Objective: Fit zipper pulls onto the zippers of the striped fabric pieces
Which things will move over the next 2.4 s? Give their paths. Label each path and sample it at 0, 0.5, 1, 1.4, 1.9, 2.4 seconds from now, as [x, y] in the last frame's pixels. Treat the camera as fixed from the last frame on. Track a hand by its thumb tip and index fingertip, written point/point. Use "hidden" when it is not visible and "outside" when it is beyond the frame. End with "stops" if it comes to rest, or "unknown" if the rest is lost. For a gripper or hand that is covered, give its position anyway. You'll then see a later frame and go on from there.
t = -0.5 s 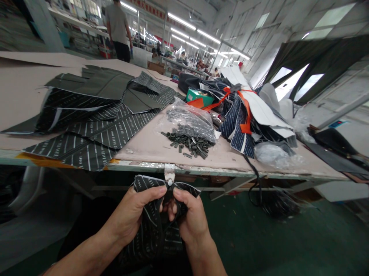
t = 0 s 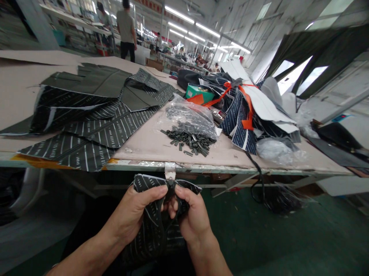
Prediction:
dark striped fabric piece: [159, 217] [159, 216] [158, 216] [162, 207] [166, 204] [165, 216]
left hand: [171, 188]/[163, 206] [171, 187]/[167, 202] [170, 188]/[167, 204] [175, 182]/[168, 195] [167, 195]/[164, 195] [172, 191]/[168, 193]
right hand: [176, 187]/[175, 208] [175, 188]/[174, 210] [175, 187]/[171, 207] [173, 181]/[171, 197] [172, 200]/[170, 196] [172, 193]/[170, 202]

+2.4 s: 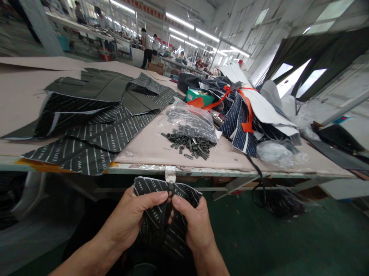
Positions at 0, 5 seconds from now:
right hand: [173, 197]/[170, 206] [183, 147]/[184, 151]

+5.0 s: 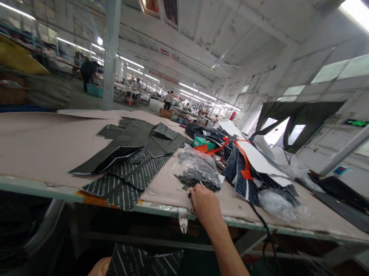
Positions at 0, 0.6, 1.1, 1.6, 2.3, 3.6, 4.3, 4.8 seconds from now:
dark striped fabric piece: hidden hidden outside outside outside [180, 264] [182, 259] [182, 257]
small dark zipper pull: hidden [196, 204] [184, 226] stops
right hand: [194, 190]/[194, 193] [200, 203]/[194, 204] [183, 237]/[181, 229] [192, 244]/[192, 227] outside [189, 242]/[187, 264] [190, 238]/[187, 259] [188, 231]/[187, 249]

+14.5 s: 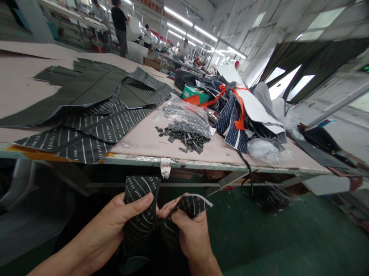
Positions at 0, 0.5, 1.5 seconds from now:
dark striped fabric piece: [156, 215] [157, 202] [161, 197]
left hand: [158, 194]/[156, 205] [159, 183]/[156, 196] [165, 182]/[161, 192]
right hand: [170, 211]/[168, 213] [172, 190]/[172, 208] [170, 185]/[170, 203]

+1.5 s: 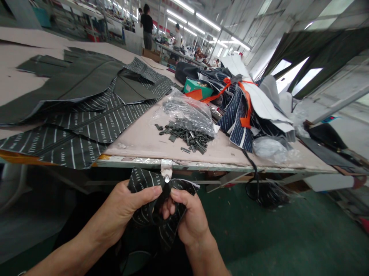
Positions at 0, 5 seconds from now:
right hand: [172, 191]/[172, 211] [156, 142]/[156, 147]

